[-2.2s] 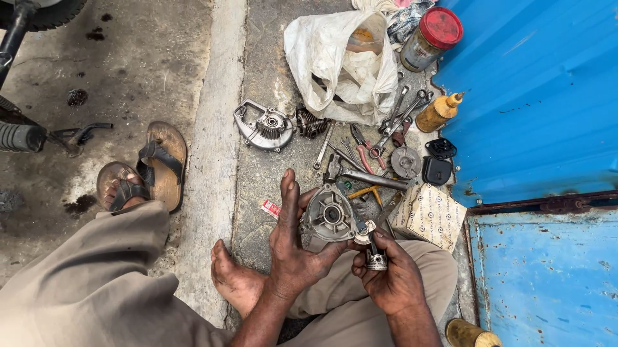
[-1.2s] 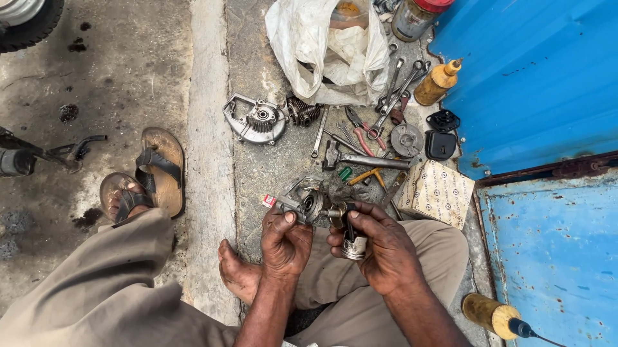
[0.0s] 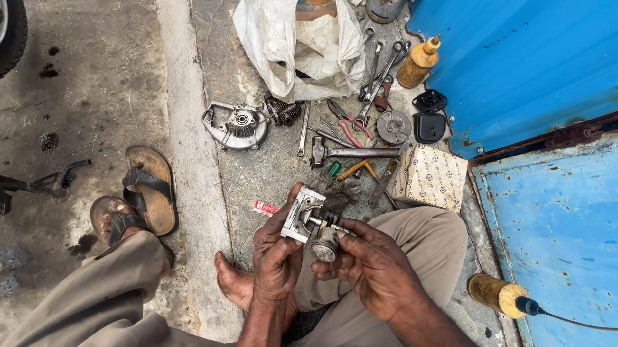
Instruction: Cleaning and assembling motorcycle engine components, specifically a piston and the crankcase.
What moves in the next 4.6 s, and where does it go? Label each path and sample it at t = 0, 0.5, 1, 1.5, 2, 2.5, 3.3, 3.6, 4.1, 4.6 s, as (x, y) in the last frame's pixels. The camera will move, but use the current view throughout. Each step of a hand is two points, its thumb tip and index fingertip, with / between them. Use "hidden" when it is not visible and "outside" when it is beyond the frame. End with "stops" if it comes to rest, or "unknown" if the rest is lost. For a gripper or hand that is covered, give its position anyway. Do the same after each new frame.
small silver crankcase half: (303, 214) (315, 223) (317, 223) (314, 231) (309, 233) (307, 243) (291, 241) (294, 239) (294, 240) (302, 243)
piston and crankshaft assembly: (326, 237) (337, 248) (333, 238) (332, 243) (327, 233) (320, 236) (310, 223) (303, 228) (310, 233) (308, 233)
left hand: (294, 243)/(299, 200) (310, 249)/(313, 210) (332, 258)/(323, 209) (323, 250)/(328, 219) (313, 237)/(323, 234) (305, 240)/(316, 233) (298, 240)/(302, 224) (307, 243)/(309, 226) (300, 241)/(309, 227) (284, 234)/(307, 220)
right hand: (346, 235)/(331, 227) (355, 245)/(340, 238) (355, 247)/(335, 262) (354, 301)/(360, 261) (334, 260)/(338, 239) (330, 266)/(328, 244) (332, 248)/(339, 249) (321, 259)/(320, 235) (324, 257)/(330, 239) (321, 257)/(323, 245)

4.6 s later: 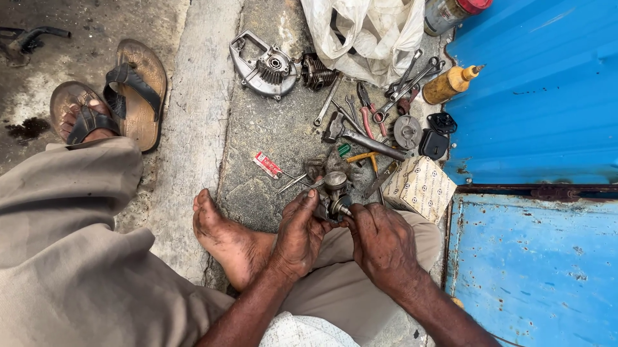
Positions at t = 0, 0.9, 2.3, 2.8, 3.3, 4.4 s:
small silver crankcase half: (323, 204) (320, 206) (315, 212) (316, 211) (314, 212) (298, 212)
piston and crankshaft assembly: (337, 196) (333, 188) (330, 193) (331, 192) (322, 195) (301, 193)
left hand: (309, 190)/(332, 184) (304, 189)/(327, 187) (301, 189)/(324, 182) (303, 189)/(322, 184) (302, 191)/(323, 178) (278, 184)/(309, 175)
right hand: (347, 222)/(354, 211) (341, 214)/(357, 213) (335, 219)/(350, 213) (339, 217)/(355, 210) (338, 216)/(350, 208) (351, 196)/(352, 191)

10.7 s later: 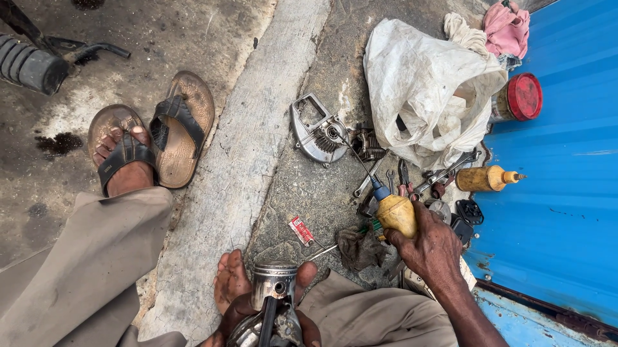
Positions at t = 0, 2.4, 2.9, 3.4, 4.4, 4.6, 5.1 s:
piston and crankshaft assembly: hidden hidden hidden (223, 308) outside outside outside
large silver crankcase half with handle: (320, 130) (320, 130) (304, 133) (306, 151) (270, 210) (273, 210) (424, 241)

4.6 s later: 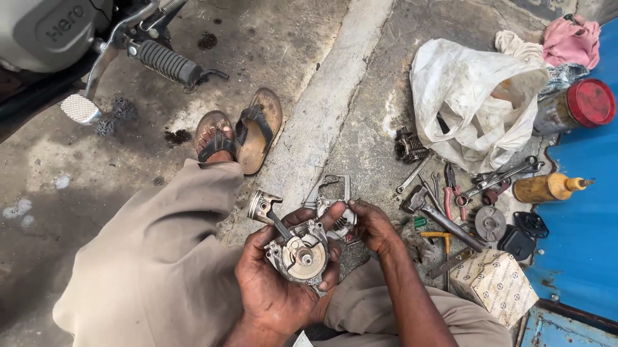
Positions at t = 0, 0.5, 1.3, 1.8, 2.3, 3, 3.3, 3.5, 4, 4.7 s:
small silver crankcase half: (301, 258) (311, 259) (332, 270) (345, 275) (354, 280) (363, 287) (373, 285) (379, 285) (380, 289) (377, 294)
piston and crankshaft assembly: (286, 234) (306, 231) (325, 244) (343, 250) (355, 254) (369, 261) (395, 267) (400, 267) (390, 264) (395, 262)
large silver crankcase half with handle: (335, 205) (493, 224) (427, 246) (429, 243) (444, 254) (513, 306) (504, 305) (507, 290) (504, 280) (499, 275)
left hand: (265, 225)/(311, 210) (278, 229)/(323, 221) (304, 232)/(346, 227) (325, 239)/(365, 238) (334, 241)/(374, 242) (346, 245)/(382, 244) (358, 252)/(386, 246) (365, 252)/(390, 247) (365, 250)/(399, 250) (362, 257)/(389, 252)
right hand: (350, 202)/(345, 206) (558, 263)/(511, 219) (527, 283)/(471, 230) (521, 291)/(447, 232) (529, 298)/(445, 226) outside/(520, 258) outside/(500, 264) (579, 344)/(505, 259) (562, 314)/(482, 251) (508, 299)/(471, 245)

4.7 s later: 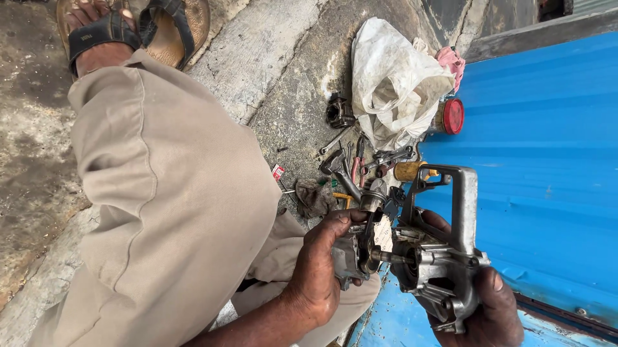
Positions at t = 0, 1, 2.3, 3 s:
small silver crankcase half: (348, 258) (357, 259) (364, 257) (369, 251)
piston and crankshaft assembly: (371, 230) (382, 224) (392, 234) (392, 225)
large silver crankcase half with handle: (439, 249) (419, 259) (418, 274) (416, 259)
left hand: (341, 222)/(362, 220) (357, 240)/(380, 223) (357, 254)/(387, 227) (362, 242)/(389, 220)
right hand: (494, 268)/(426, 223) (384, 321)/(457, 237) outside/(452, 238) (401, 338)/(440, 222)

